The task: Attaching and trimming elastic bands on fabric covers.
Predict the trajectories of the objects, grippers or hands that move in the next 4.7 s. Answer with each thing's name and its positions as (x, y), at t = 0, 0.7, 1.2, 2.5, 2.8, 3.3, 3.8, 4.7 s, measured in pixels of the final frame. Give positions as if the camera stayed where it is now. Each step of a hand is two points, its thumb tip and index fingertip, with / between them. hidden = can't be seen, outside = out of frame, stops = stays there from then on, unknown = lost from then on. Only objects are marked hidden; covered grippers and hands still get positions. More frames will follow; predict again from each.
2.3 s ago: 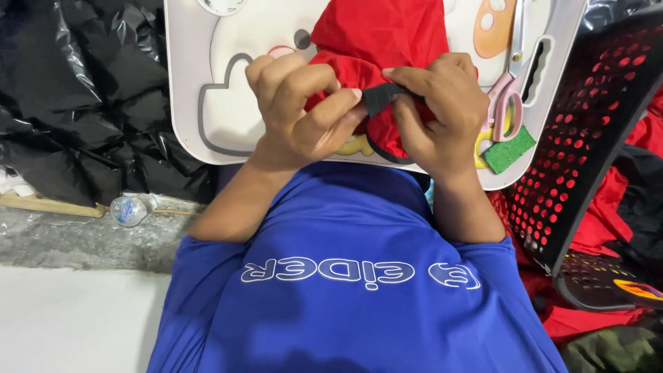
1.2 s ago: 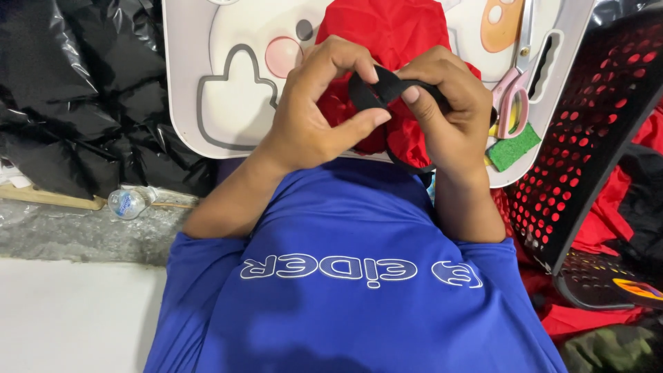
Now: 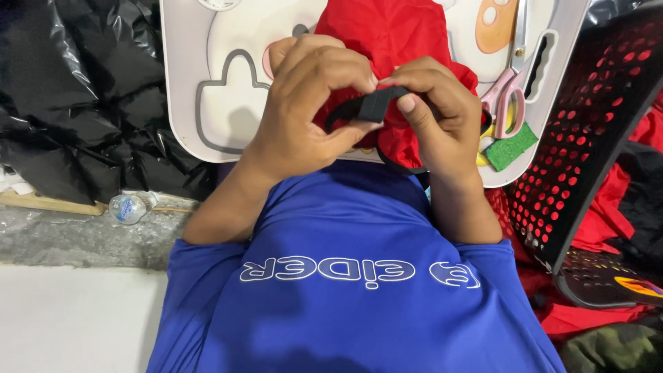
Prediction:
red fabric cover with black elastic trim: (383, 57) (386, 59) (390, 56) (386, 66) (389, 65) (396, 65) (401, 65) (415, 85)
left hand: (382, 122)/(370, 91) (343, 75)/(347, 89) (371, 83)/(376, 74) (379, 102)/(379, 94) (376, 73)/(377, 67) (388, 94)/(388, 48) (388, 77)/(397, 57) (398, 35)/(387, 11)
right hand: (399, 102)/(386, 88) (400, 95)/(413, 73) (393, 95)/(399, 85) (405, 87)/(411, 72) (411, 94)/(401, 83) (402, 86)/(417, 75) (406, 79)/(415, 67) (490, 111)/(509, 110)

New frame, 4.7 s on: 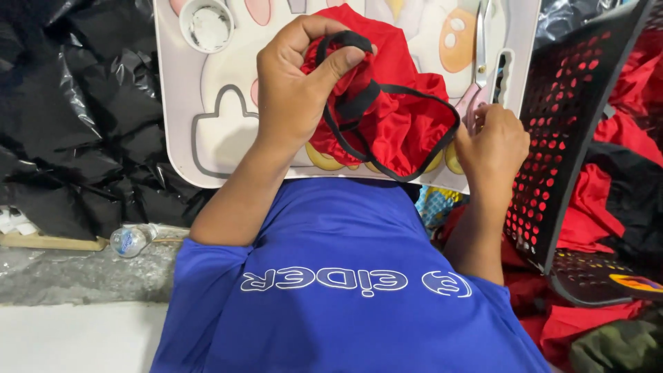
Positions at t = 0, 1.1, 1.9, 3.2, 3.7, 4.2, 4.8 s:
red fabric cover with black elastic trim: (381, 95) (368, 98) (364, 101) (366, 99) (371, 106) (373, 103) (397, 98)
pink-handled scissors: (480, 83) (451, 110) (408, 110) (420, 108) (406, 115) (421, 110) (499, 82)
left hand: (362, 55)/(350, 36) (356, 69)/(348, 48) (360, 82)/(353, 64) (359, 87)/(353, 70) (360, 89)/(358, 70) (356, 88)/(351, 66) (362, 89)/(360, 75)
right hand: (462, 119)/(478, 117) (421, 175)/(447, 128) (398, 163)/(425, 131) (400, 158)/(431, 137) (403, 159)/(423, 137) (408, 155)/(434, 135) (478, 130)/(508, 124)

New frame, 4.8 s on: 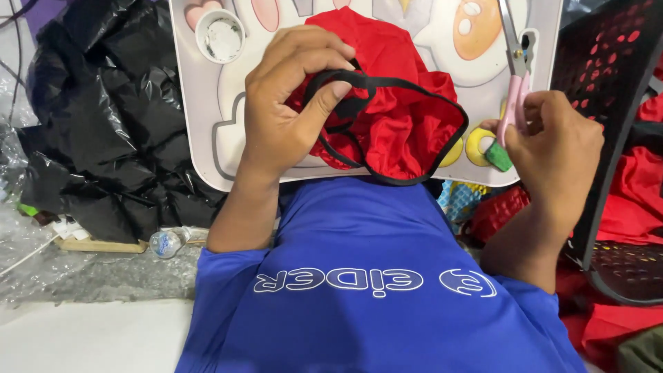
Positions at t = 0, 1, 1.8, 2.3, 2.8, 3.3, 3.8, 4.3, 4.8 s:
red fabric cover with black elastic trim: (388, 95) (387, 100) (384, 96) (390, 92) (386, 98) (388, 96) (391, 94) (386, 94) (379, 76)
pink-handled scissors: (517, 64) (494, 77) (421, 127) (419, 132) (429, 126) (488, 89) (506, 70) (497, 57) (490, 57)
left hand: (353, 89)/(348, 76) (345, 77)/(342, 61) (357, 87)/(336, 67) (353, 99)/(341, 79) (355, 99)/(339, 75) (354, 101)/(349, 82) (363, 104)/(368, 96) (356, 99)/(350, 84) (386, 117)/(384, 101)
right hand: (497, 119)/(531, 110) (456, 126)/(494, 105) (430, 188)/(440, 153) (426, 192)/(441, 155) (429, 197)/(443, 160) (462, 160)/(488, 127) (491, 114)/(524, 105) (499, 112)/(522, 87) (379, 137)/(416, 92)

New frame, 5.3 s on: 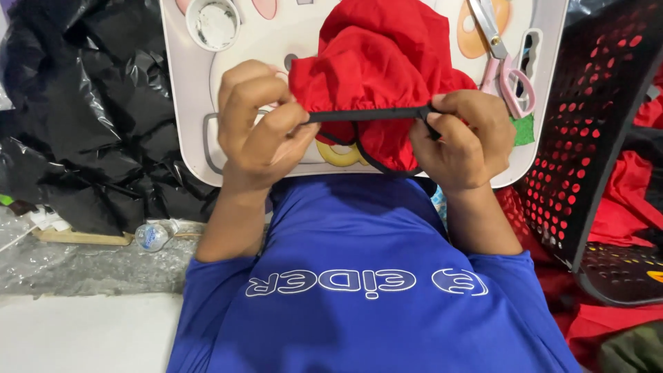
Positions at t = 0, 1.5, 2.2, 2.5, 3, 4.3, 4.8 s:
red fabric cover with black elastic trim: (381, 78) (379, 78) (367, 83) (363, 81) (361, 84) (368, 95) (371, 76)
left hand: (312, 98)/(303, 113) (357, 112)/(355, 113) (319, 92)/(320, 104) (327, 96)/(322, 102) (327, 82)/(323, 90) (296, 80)/(287, 67) (295, 38)/(293, 21)
right hand: (428, 102)/(439, 121) (400, 121)/(429, 133) (407, 119)/(427, 123) (376, 114)/(398, 110) (414, 88)/(414, 77) (440, 74)/(438, 75) (416, 127)/(431, 90)

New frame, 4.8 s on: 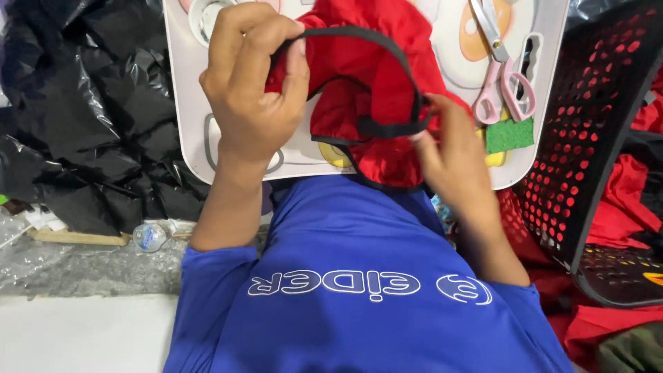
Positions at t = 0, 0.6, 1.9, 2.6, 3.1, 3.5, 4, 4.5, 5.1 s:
red fabric cover with black elastic trim: (373, 81) (351, 64) (356, 74) (357, 79) (359, 76) (359, 73) (357, 77) (353, 71) (356, 76)
left hand: (301, 43)/(301, 26) (331, 88)/(330, 93) (358, 93)/(354, 101) (335, 84)/(329, 108) (336, 80)/(333, 95) (342, 90)/(345, 107) (334, 92)/(336, 109) (363, 119)/(359, 125) (325, 90)/(331, 93)
right hand: (415, 131)/(430, 97) (392, 89)/(412, 89) (384, 110)/(417, 108) (422, 106)/(427, 120) (410, 101)/(419, 105) (406, 95)/(410, 100) (417, 107)/(425, 114) (385, 113)/(389, 114) (432, 111)/(439, 122)

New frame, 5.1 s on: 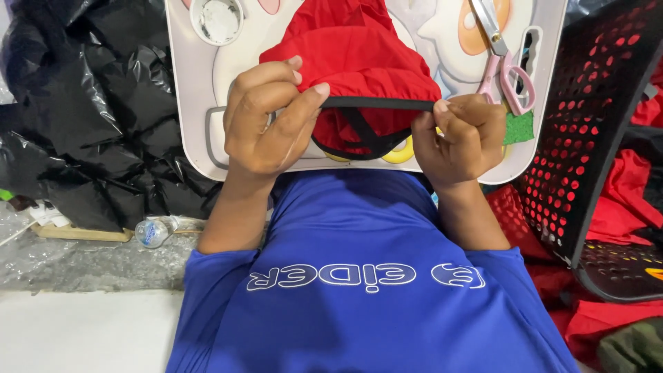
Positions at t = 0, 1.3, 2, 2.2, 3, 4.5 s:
red fabric cover with black elastic trim: (354, 67) (358, 71) (359, 71) (358, 73) (363, 82) (353, 82)
left hand: (322, 82)/(327, 86) (346, 102)/(342, 113) (337, 102)/(335, 114) (329, 95)/(325, 112) (325, 64)/(322, 65) (313, 84)/(306, 95)
right hand: (433, 103)/(441, 115) (409, 85)/(413, 105) (427, 91)/(427, 111) (422, 93)/(425, 115) (446, 90)/(443, 93) (440, 86)/(447, 89)

